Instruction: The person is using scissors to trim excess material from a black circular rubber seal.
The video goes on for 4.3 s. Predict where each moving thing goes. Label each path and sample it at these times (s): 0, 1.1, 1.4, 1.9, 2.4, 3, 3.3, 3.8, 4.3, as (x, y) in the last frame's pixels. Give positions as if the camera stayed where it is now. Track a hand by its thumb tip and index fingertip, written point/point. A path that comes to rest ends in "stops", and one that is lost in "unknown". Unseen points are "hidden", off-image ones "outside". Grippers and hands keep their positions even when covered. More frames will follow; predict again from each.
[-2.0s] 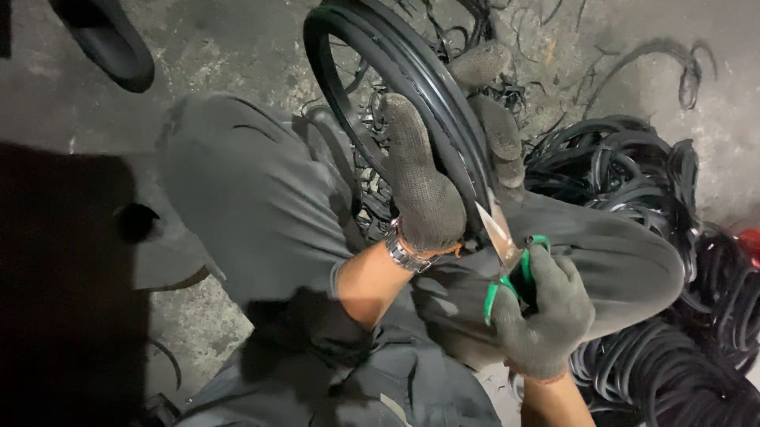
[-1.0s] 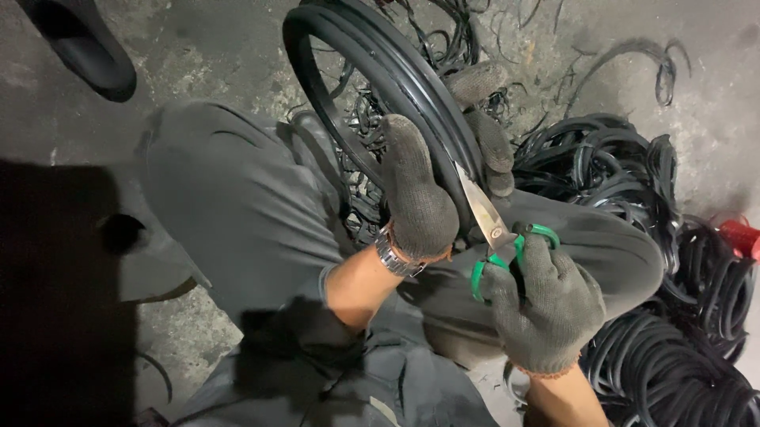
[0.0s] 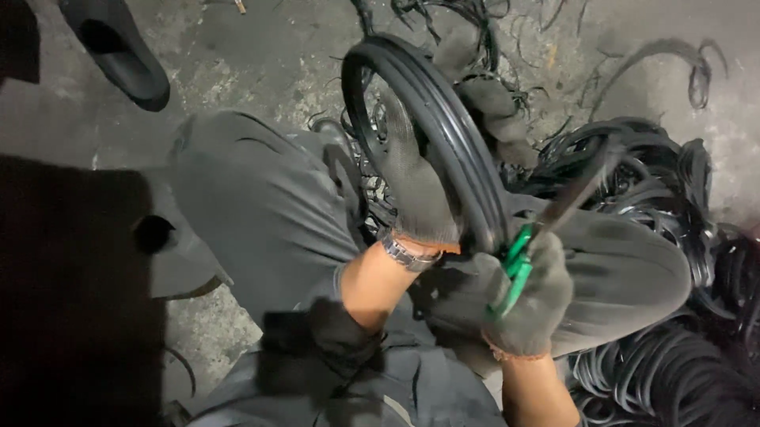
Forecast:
black circular rubber seal: (446, 130) (416, 110) (408, 111) (411, 111) (412, 109) (414, 104) (418, 103) (419, 103) (451, 104)
green-handled scissors: (540, 228) (495, 258) (491, 255) (494, 254) (498, 252) (502, 248) (504, 245) (506, 243) (516, 217)
left hand: (388, 107)/(448, 78) (355, 92)/(443, 69) (354, 94)/(437, 89) (359, 95)/(443, 99) (372, 92)/(437, 77) (375, 93)/(445, 78) (376, 89)/(453, 83) (385, 95)/(473, 77) (405, 102)/(513, 75)
right hand: (477, 256)/(515, 238) (490, 284)/(523, 254) (486, 282)/(522, 253) (488, 282)/(524, 251) (491, 276)/(532, 251) (493, 281)/(537, 254) (495, 278)/(540, 249) (493, 276)/(541, 249) (514, 259)/(546, 234)

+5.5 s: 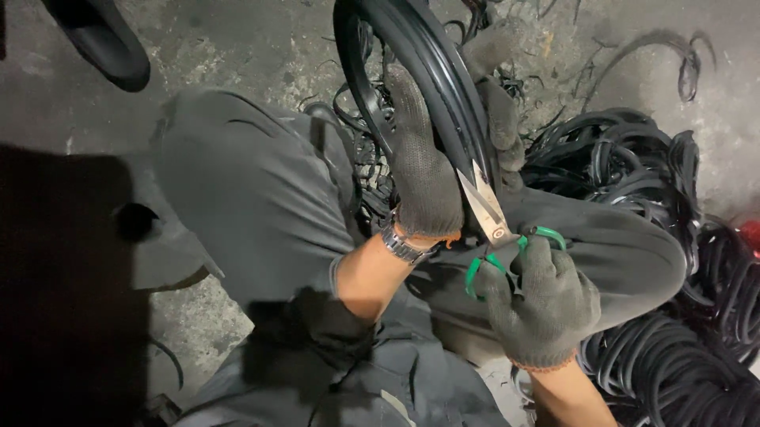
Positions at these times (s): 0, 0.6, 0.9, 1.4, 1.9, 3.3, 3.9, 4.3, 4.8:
black circular rubber seal: (439, 93) (444, 107) (415, 115) (435, 104) (439, 96) (442, 90) (443, 97) (465, 93) (423, 110)
green-handled scissors: (499, 234) (704, 321) (594, 286) (512, 250) (505, 235) (516, 224) (614, 202) (565, 218) (531, 253)
left hand: (408, 91)/(489, 82) (390, 90)/(507, 64) (351, 79)/(459, 33) (379, 77)/(491, 50) (388, 94)/(495, 67) (402, 103)/(504, 83) (403, 107)/(519, 90) (404, 124)/(517, 87) (357, 81)/(451, 38)
right hand: (484, 265)/(528, 233) (501, 296)/(523, 271) (462, 318)/(482, 279) (503, 274)/(531, 260) (492, 262)/(540, 233) (502, 258)/(549, 221) (615, 238)/(563, 212) (490, 243)/(527, 223) (499, 260)/(530, 234)

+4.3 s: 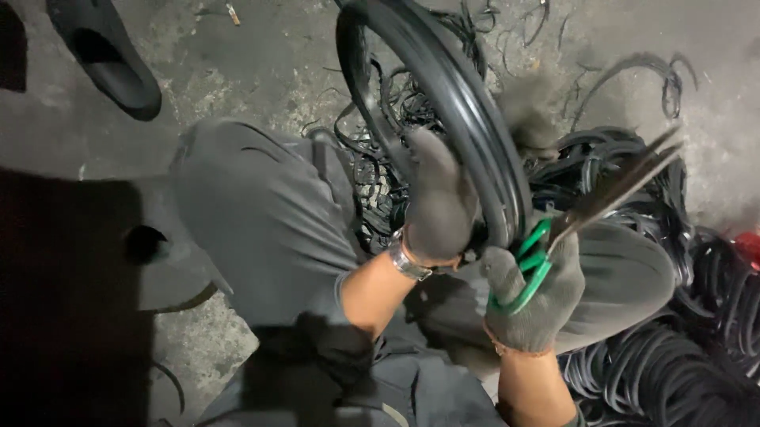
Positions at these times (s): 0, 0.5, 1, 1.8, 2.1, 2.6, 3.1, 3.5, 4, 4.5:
black circular rubber seal: (463, 109) (424, 125) (424, 129) (419, 127) (417, 126) (425, 127) (425, 126) stops
green-handled scissors: (560, 228) (528, 263) (495, 260) (492, 248) (496, 245) (505, 253) stops
left hand: (407, 138)/(512, 103) (362, 98)/(451, 58) (365, 95)/(447, 55) (353, 93)/(436, 60) (361, 97)/(433, 90) (366, 92)/(450, 65) (377, 104)/(448, 88) (366, 164)/(408, 157) (375, 101)/(451, 95) (372, 101)/(454, 96)
right hand: (489, 252)/(524, 233) (498, 270)/(528, 244) (483, 285)/(517, 260) (480, 283)/(518, 246) (490, 279)/(521, 245) (500, 282)/(528, 262) (499, 287)/(537, 257) (501, 287)/(538, 260) stops

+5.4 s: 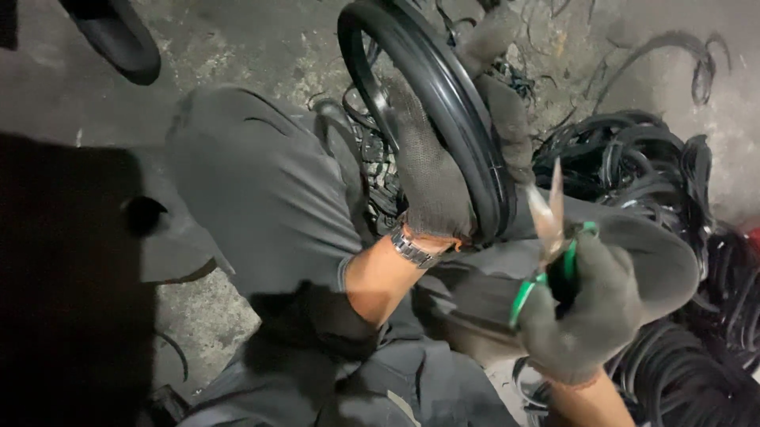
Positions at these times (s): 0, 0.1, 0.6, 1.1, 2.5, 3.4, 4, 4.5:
black circular rubber seal: (451, 107) (446, 106) (445, 102) (439, 95) (476, 90) (496, 85) (495, 57) (490, 62)
green-handled scissors: (553, 247) (529, 249) (513, 240) (510, 234) (509, 205) (503, 216) (487, 223) (497, 212)
left hand: (397, 83)/(500, 63) (395, 83)/(496, 64) (404, 87)/(499, 61) (407, 81)/(506, 46) (435, 79)/(507, 73) (477, 6)/(515, 37) (472, 3)/(503, 43) (473, 33)/(495, 62)
right hand: (542, 270)/(577, 235) (521, 277)/(556, 242) (502, 271)/(544, 236) (502, 270)/(544, 230) (483, 226)/(501, 200) (490, 244)/(513, 213) (481, 254)/(502, 220) (488, 242)/(513, 208)

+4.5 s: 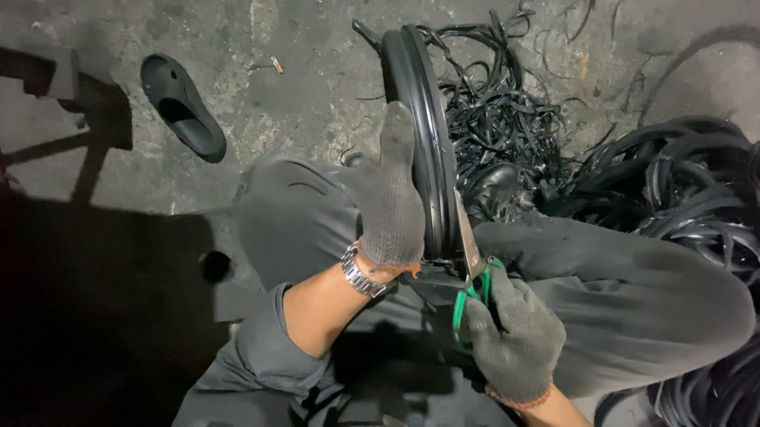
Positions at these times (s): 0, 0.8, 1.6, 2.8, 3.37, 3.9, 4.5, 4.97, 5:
black circular rubber seal: (425, 140) (424, 142) (421, 135) (449, 139) (455, 173) (434, 153) (429, 149) stops
green-handled scissors: (474, 266) (469, 271) (467, 270) (485, 241) (500, 259) (470, 276) stops
left hand: (397, 124)/(435, 136) (395, 122)/(437, 129) (397, 129)/(422, 121) (433, 149)/(458, 151) (430, 135)/(450, 127) (408, 124)/(437, 125) (402, 122)/(435, 136) stops
right hand: (468, 297)/(490, 262) (463, 308)/(485, 280) (461, 303)/(481, 271) (488, 279)/(497, 242) (499, 288)/(498, 263) (467, 311)/(484, 284) (464, 307)/(480, 290) (460, 305)/(478, 280) (461, 305)/(478, 279)

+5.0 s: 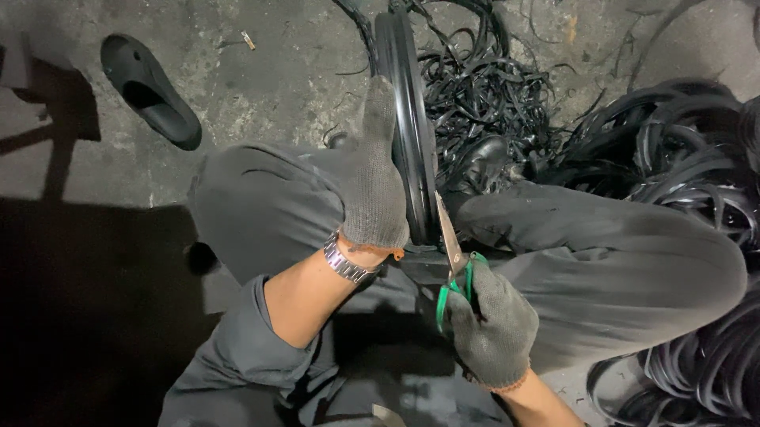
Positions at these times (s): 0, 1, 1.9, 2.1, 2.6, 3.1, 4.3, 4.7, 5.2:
black circular rubber seal: (408, 126) (407, 130) (405, 119) (407, 118) (408, 112) (439, 142) (408, 126) (406, 124) (437, 122)
green-handled scissors: (456, 261) (457, 261) (454, 251) (455, 248) (455, 241) (535, 189) (458, 263) (454, 257) (476, 221)
left hand: (378, 100)/(415, 107) (376, 104)/(413, 109) (377, 118)/(411, 112) (392, 130)/(395, 96) (397, 135)/(393, 98) (414, 113)/(448, 134) (371, 103)/(409, 100) (374, 98)/(415, 118) (420, 128)/(438, 129)
right hand: (450, 288)/(468, 261) (452, 291)/(469, 266) (450, 286)/(470, 253) (452, 283)/(470, 250) (459, 276)/(467, 241) (531, 214)/(501, 200) (453, 293)/(467, 267) (447, 286)/(465, 260) (473, 254)/(487, 222)

